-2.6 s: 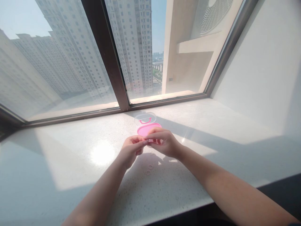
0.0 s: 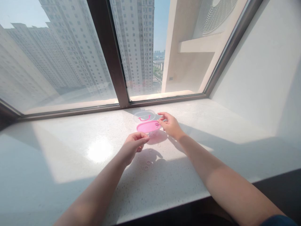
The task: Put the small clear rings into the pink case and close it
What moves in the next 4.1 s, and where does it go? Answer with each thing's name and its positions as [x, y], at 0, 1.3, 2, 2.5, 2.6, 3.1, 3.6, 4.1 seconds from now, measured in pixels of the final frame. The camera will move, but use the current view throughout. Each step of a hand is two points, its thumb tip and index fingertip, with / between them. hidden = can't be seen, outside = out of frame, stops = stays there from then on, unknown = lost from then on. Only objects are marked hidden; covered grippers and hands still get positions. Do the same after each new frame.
left hand: [150, 138]/[147, 142] [146, 146]/[148, 148] [148, 139]/[148, 137] [147, 137]/[146, 138] stops
right hand: [158, 121]/[158, 115] [159, 146]/[160, 146] [154, 140]/[148, 141] [151, 138]/[148, 141] [151, 137]/[150, 141] [150, 135]/[151, 139] [148, 132]/[151, 137] [148, 138]/[149, 141]

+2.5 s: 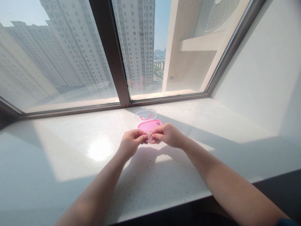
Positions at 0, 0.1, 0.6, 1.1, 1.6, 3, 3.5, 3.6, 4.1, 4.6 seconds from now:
right hand: [153, 136]/[150, 140] [152, 136]/[151, 140] [151, 134]/[152, 138] [150, 131]/[152, 136] [149, 137]/[151, 139] [151, 132]/[153, 136] [150, 134]/[152, 138] stops

